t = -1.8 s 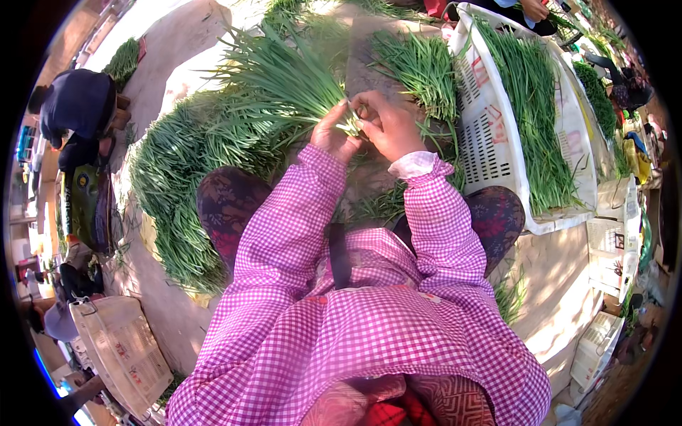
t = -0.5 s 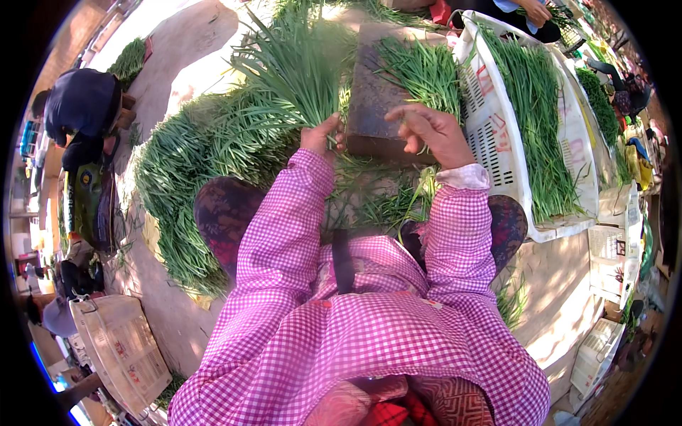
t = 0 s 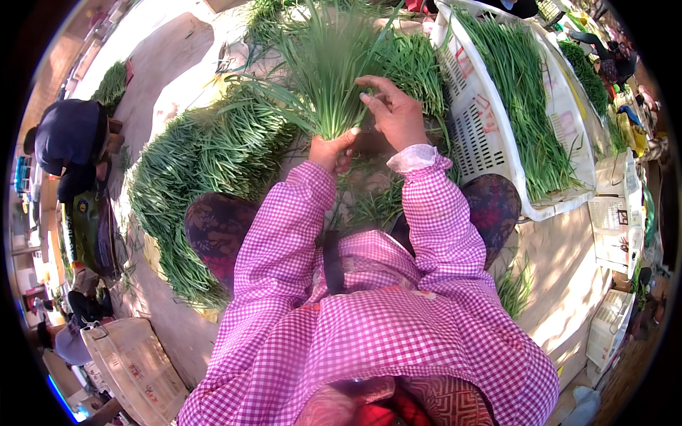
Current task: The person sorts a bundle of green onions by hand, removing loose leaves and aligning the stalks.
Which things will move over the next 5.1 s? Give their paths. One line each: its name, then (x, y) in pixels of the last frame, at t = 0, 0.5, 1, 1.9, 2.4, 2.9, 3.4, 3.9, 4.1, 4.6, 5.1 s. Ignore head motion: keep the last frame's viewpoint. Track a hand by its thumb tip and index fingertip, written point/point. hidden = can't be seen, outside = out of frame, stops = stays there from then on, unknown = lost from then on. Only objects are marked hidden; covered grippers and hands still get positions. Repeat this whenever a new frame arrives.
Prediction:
bundle of green onions: (331, 83) (331, 81) (327, 79) (320, 85) (365, 84) (397, 82) (407, 81) (445, 79) (443, 74) (466, 80) (414, 79)
left hand: (356, 130)/(349, 134) (350, 127)/(346, 134) (337, 125)/(336, 133) (344, 125)/(341, 131) (329, 139)/(321, 124) (367, 136)/(353, 121) (336, 116)/(337, 116) (344, 129)/(342, 125) (367, 140)/(366, 140) (265, 109)/(273, 110) (350, 136)/(348, 137)
right hand: (364, 101)/(364, 85) (410, 72)/(408, 77) (434, 78)/(431, 69) (371, 101)/(372, 109) (340, 110)/(341, 101) (375, 97)/(380, 92) (388, 87)/(391, 84) (431, 77)/(434, 73) (424, 78)/(427, 74) (451, 77)/(444, 72) (413, 82)/(400, 73)

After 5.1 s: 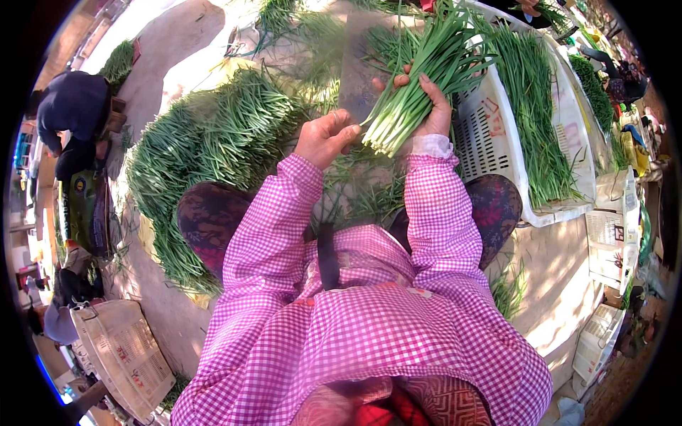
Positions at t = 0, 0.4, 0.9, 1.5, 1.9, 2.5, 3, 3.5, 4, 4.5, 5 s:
bundle of green onions: (426, 77) (417, 80) (364, 69) (353, 80) (326, 75) (328, 74) (318, 74) (316, 74) (307, 75) (319, 72) (321, 58)
left hand: (357, 128)/(355, 129) (346, 105)/(357, 108) (374, 135)/(368, 126) (367, 138)/(380, 131) (350, 124)/(349, 113) (344, 126)/(354, 117) (340, 123)/(348, 112) (335, 123)/(345, 107) (332, 122)/(339, 105) (340, 122)/(341, 100) (325, 122)/(324, 96)
right hand: (425, 79)/(413, 70) (415, 81)/(401, 72) (355, 106)/(357, 90) (368, 122)/(357, 125) (346, 106)/(348, 96) (351, 102)/(351, 100) (349, 113)/(346, 101) (349, 117)/(350, 112) (365, 104)/(359, 92) (349, 116)/(349, 112) (342, 133)/(315, 84)

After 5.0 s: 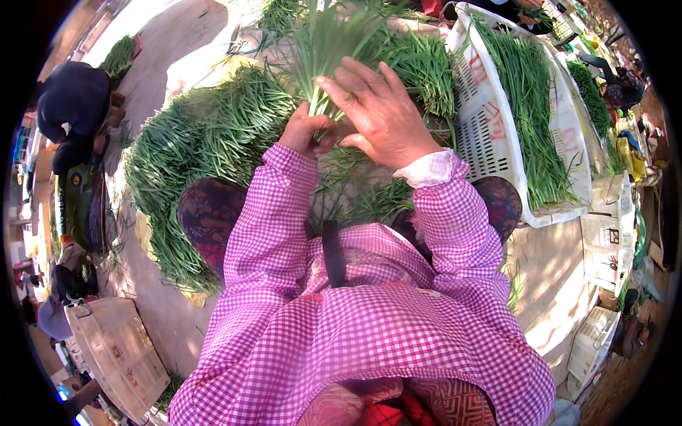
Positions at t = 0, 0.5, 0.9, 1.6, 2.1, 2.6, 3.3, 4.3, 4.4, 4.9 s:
bundle of green onions: (328, 59) (405, 84) (397, 98) (349, 107) (358, 115) (364, 116) (339, 109) (367, 123) (368, 120) (344, 110)
left hand: (331, 122)/(330, 96) (347, 134)/(352, 119) (391, 136)/(344, 69) (358, 134)/(360, 127) (372, 139)/(367, 140) (357, 122)/(363, 138) (354, 122)/(350, 127) (373, 143)/(369, 144) (373, 141)/(368, 143) (357, 126)/(351, 134)
right hand: (348, 133)/(325, 83) (353, 117)/(326, 102) (378, 82)/(399, 49) (420, 62)/(419, 48) (394, 80)/(395, 66) (398, 83)/(404, 74) (472, 57)/(462, 58) (428, 72)/(431, 67) (437, 67)/(442, 63) (421, 89)/(420, 74)

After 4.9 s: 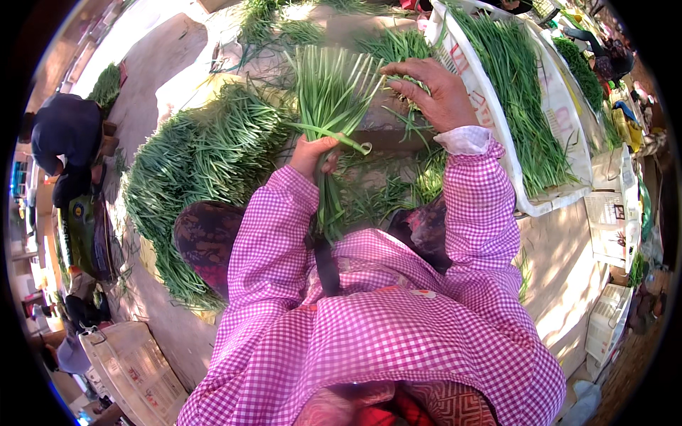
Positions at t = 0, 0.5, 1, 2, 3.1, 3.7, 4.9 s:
bundle of green onions: (325, 119) (332, 120) (333, 121) (341, 126) (312, 117) (367, 115) (357, 122)
left hand: (339, 134)/(335, 142) (346, 138)/(340, 144) (347, 141)/(341, 144) (356, 146)/(347, 141) (332, 125)/(314, 117) (337, 131)/(326, 103) (282, 102)/(275, 95)
right hand: (395, 88)/(392, 74) (438, 51)/(438, 51) (401, 65)/(407, 69) (378, 90)/(376, 77) (347, 104)/(356, 76) (352, 106)/(359, 93) (343, 130)/(340, 110)

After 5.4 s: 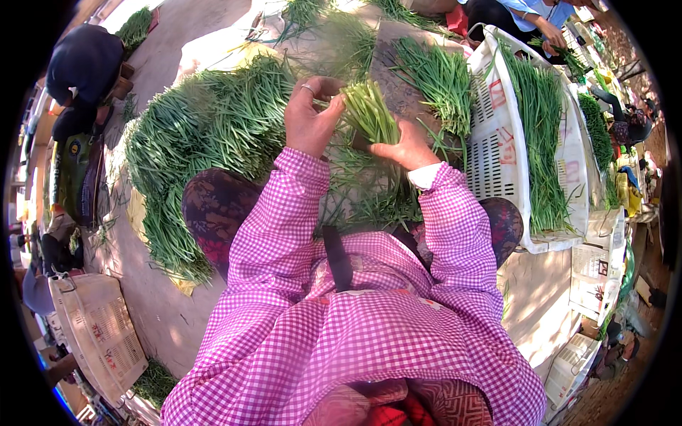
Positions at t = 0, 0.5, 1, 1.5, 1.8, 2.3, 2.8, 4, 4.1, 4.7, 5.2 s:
bundle of green onions: (388, 138) (389, 132) (402, 137) (444, 105) (355, 84) (341, 71) (372, 79) (381, 83) (385, 84) (382, 82) (380, 82)
left hand: (341, 95)/(334, 85) (310, 79)/(308, 83) (295, 78)/(289, 81) (388, 166)/(376, 116) (371, 132)/(369, 138) (359, 118)/(371, 111) (377, 145)/(385, 134) (380, 153)/(373, 153) stops
right hand: (370, 150)/(377, 112) (381, 143)/(381, 111) (389, 140)/(383, 114) (393, 138)/(377, 126) (418, 81)/(414, 64) (485, 104)/(482, 91) (459, 81)/(462, 74) (487, 78)/(485, 69) (474, 79)/(472, 74) (486, 75)/(483, 74) (505, 75)/(500, 77)

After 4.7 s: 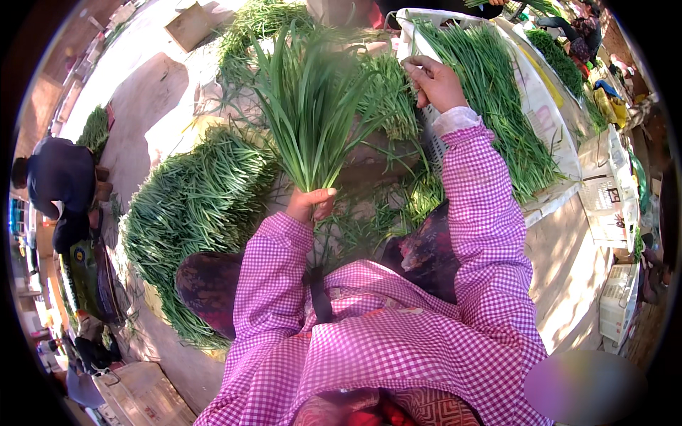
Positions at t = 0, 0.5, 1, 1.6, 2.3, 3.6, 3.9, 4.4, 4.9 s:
bundle of green onions: (310, 122) (308, 124) (307, 122) (317, 127) (303, 124) (336, 133) (334, 134) (333, 128) (325, 130)
left hand: (333, 189)/(327, 194) (332, 190)/(326, 195) (331, 192)/(326, 192) (335, 193)/(332, 191) (328, 190)/(323, 191) (340, 201)/(334, 195) (339, 201)/(335, 194) (332, 193)/(326, 181) (324, 191)/(316, 173)
right hand: (405, 67)/(405, 66) (425, 56)/(422, 60) (401, 78)/(402, 82) (385, 75)/(390, 69) (385, 94)/(381, 88) (372, 91)/(370, 74) (368, 93)/(366, 77) (408, 55)/(407, 51) (380, 72)/(377, 59)

